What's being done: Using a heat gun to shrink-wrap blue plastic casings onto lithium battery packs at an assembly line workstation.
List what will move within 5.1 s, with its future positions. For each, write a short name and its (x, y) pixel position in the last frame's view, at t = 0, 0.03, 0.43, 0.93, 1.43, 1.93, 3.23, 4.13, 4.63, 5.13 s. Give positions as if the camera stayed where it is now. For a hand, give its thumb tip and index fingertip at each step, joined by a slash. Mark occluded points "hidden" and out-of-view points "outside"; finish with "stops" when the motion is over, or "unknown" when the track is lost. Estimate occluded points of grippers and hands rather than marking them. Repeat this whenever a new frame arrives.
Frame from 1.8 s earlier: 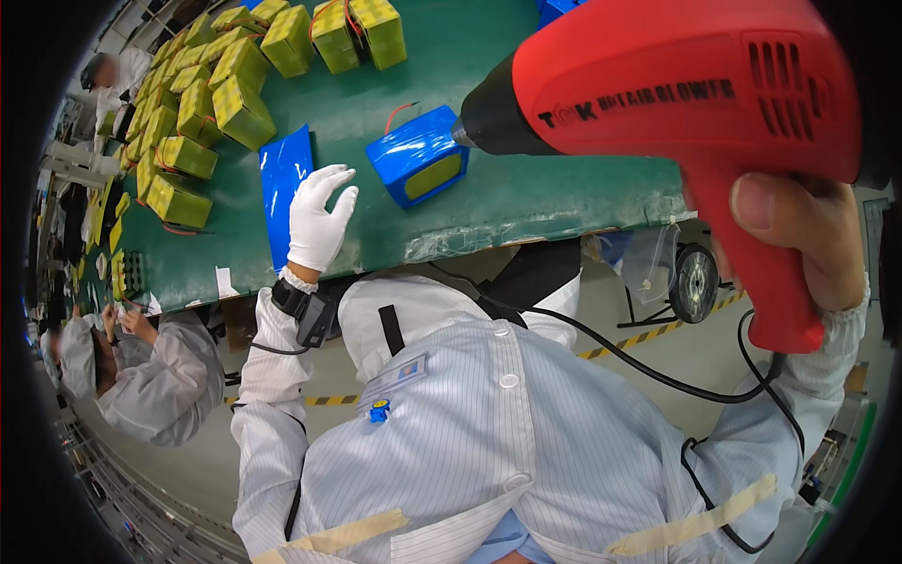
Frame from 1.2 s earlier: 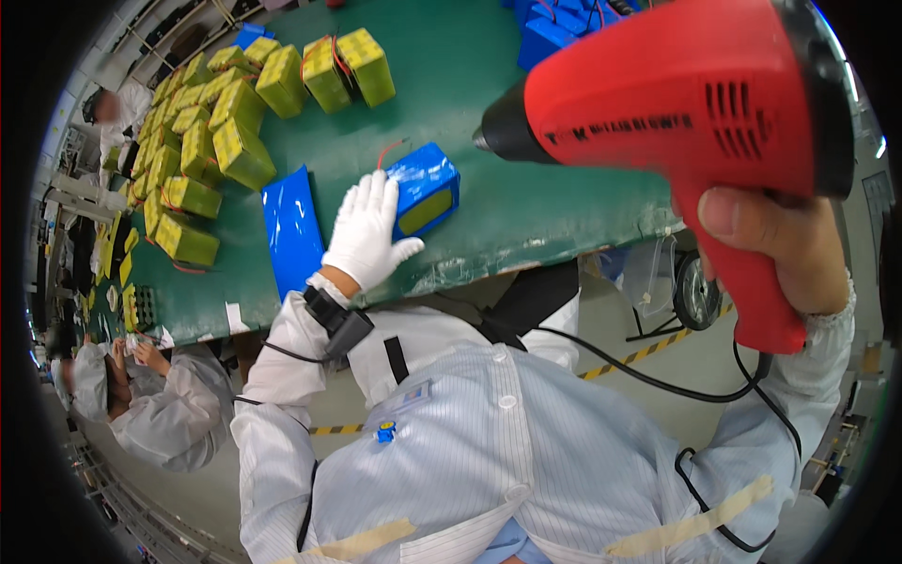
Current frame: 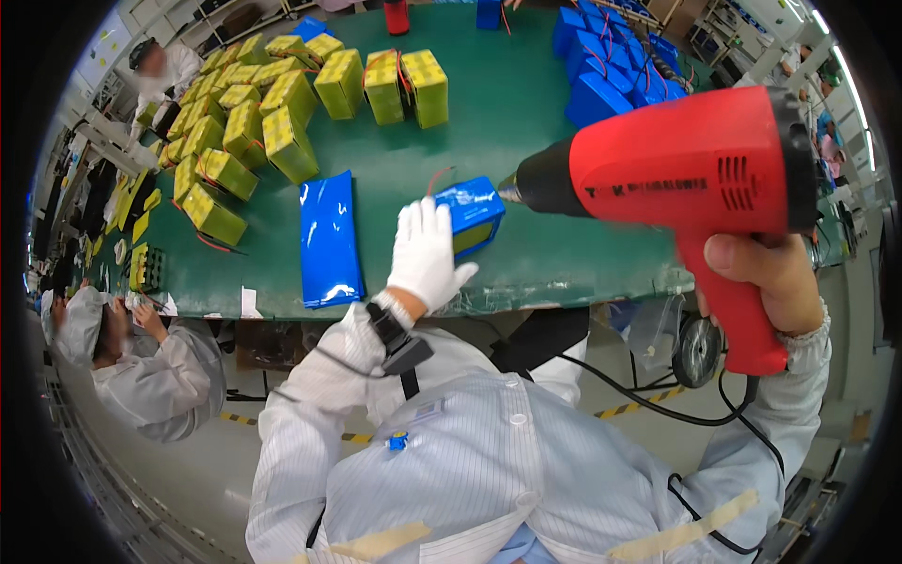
red and black heat gun: (684, 172) (685, 173) (680, 164) (691, 175) (676, 155) (671, 165) (723, 238) (675, 311) (668, 317) (656, 307)
blue-wrapped battery pack with red and black leads: (465, 219) (465, 218) (457, 214) (452, 223) (451, 218) (450, 218) (469, 212) (468, 199) stops
left hand: (466, 267)/(441, 205) (476, 262)/(449, 201) (445, 253)/(420, 199) (513, 252)/(491, 194) (520, 244)/(508, 191) (377, 280)/(356, 258) (442, 231)/(452, 175) (419, 200)/(453, 159) stops
right hand: (707, 251)/(687, 215) (709, 253)/(689, 216) (713, 239)/(694, 206) (748, 231)/(720, 202) (728, 216)/(700, 189) (726, 231)/(696, 202) (717, 293)/(709, 274) (659, 302)/(650, 282) (654, 313)/(647, 291) (662, 341)/(657, 320)

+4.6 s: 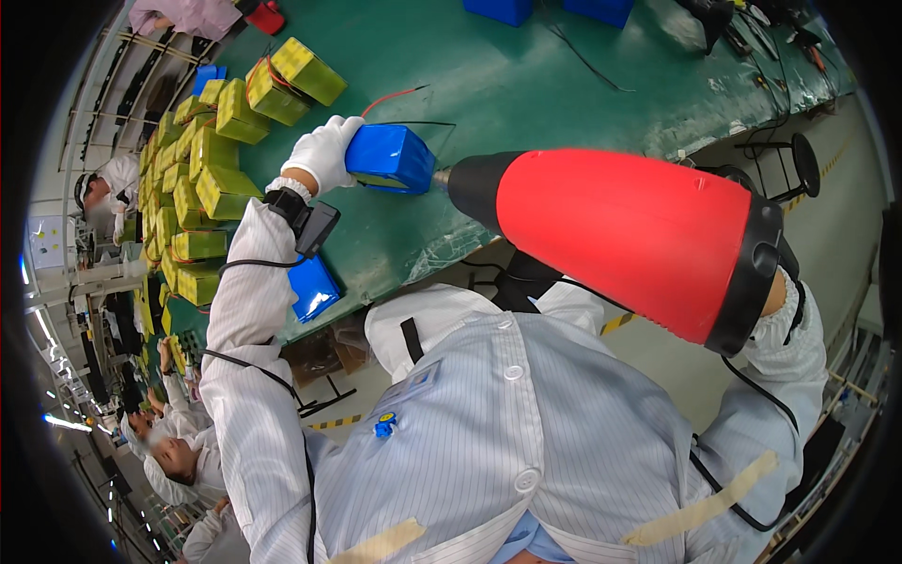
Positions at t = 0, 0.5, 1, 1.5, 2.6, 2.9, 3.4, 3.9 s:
red and black heat gun: (627, 240) (625, 212) (625, 171) (628, 179) (611, 181) (615, 189) (580, 198) (592, 186)
right hand: (597, 241)/(583, 207) (647, 259)/(631, 230) (644, 242)/(628, 217) (656, 252)/(635, 225) (625, 241)/(606, 214) (654, 243)/(620, 217) (616, 256)/(587, 214) (630, 254)/(611, 214)

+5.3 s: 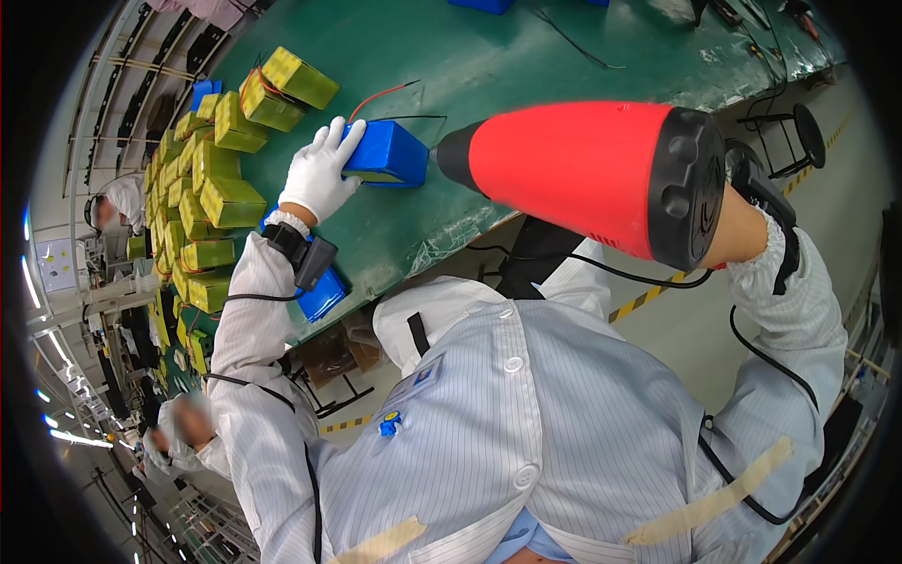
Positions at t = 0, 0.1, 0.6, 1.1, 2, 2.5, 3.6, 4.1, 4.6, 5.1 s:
red and black heat gun: (581, 169) (579, 175) (578, 176) (588, 188) (647, 186) (627, 179) hidden hidden hidden hidden
blue-wrapped battery pack with red and black leads: (379, 154) (380, 153) (380, 153) (388, 150) (368, 153) (367, 152) (382, 150) (364, 161) (370, 174) (371, 168)
left hand: (353, 178)/(361, 122) (350, 173)/(362, 117) (352, 173)/(368, 114) (366, 170)/(398, 116) (424, 207)/(428, 183) (419, 204)/(426, 171) (368, 148)/(364, 96) (367, 139)/(322, 124) (341, 194)/(362, 128) (352, 198)/(342, 128)
right hand: (625, 246)/(608, 198) (612, 247)/(598, 194) (608, 246)/(601, 191) (626, 246)/(616, 196) (663, 247)/(650, 215) (654, 236)/(634, 213) unknown

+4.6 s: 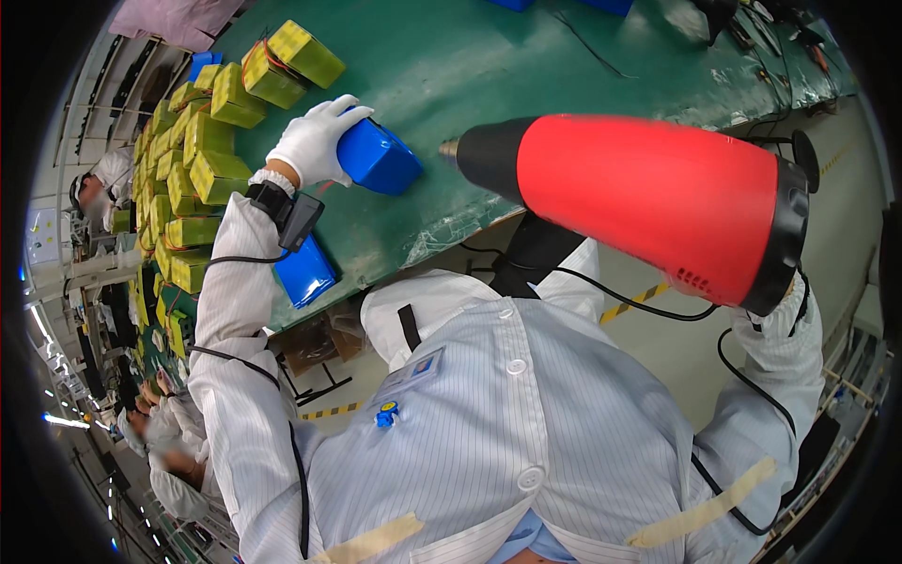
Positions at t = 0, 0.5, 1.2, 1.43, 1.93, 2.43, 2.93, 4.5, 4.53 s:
left hand: (342, 175)/(372, 109) (354, 180)/(350, 107) stops

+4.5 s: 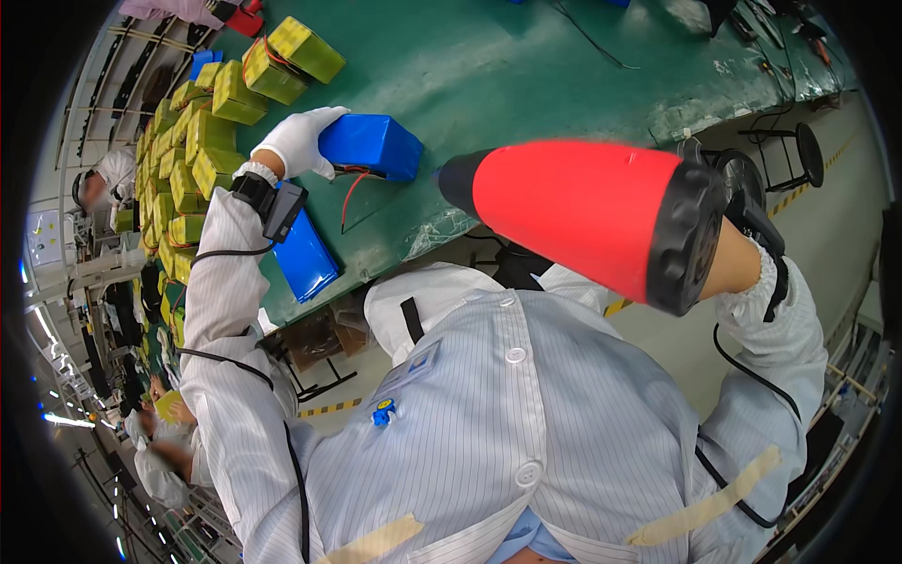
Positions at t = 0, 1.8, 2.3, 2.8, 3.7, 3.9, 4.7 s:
red and black heat gun: hidden (586, 182) (589, 148) (601, 142) hidden hidden hidden
left hand: (324, 173)/(346, 110) (324, 174)/(347, 110) (323, 173)/(344, 112) (321, 174)/(345, 111) (380, 192)/(386, 128) (394, 185)/(412, 151) (406, 169)/(411, 138)

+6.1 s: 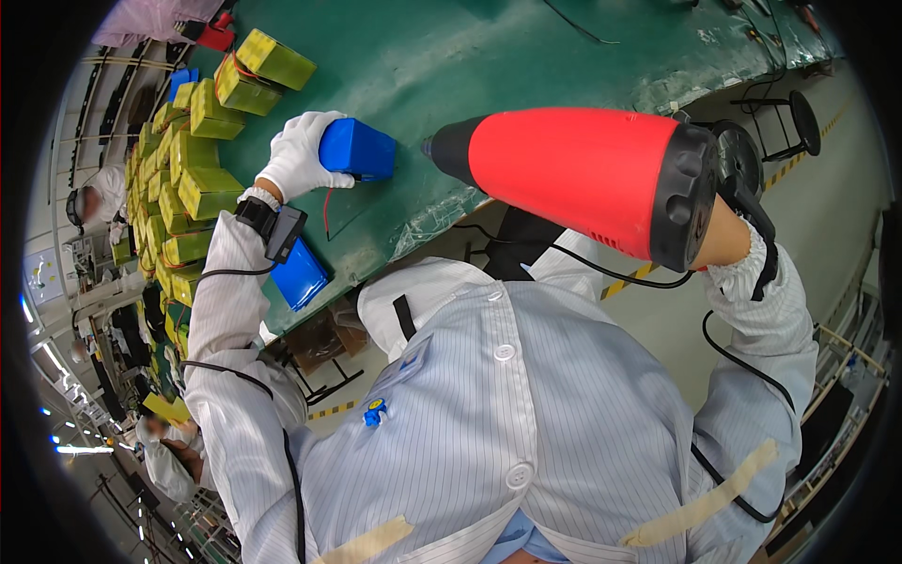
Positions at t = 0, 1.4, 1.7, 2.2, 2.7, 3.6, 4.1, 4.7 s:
blue-wrapped battery pack with red and black leads: (352, 149) hidden hidden (351, 149) (352, 149) (350, 148) (332, 149) (324, 151)

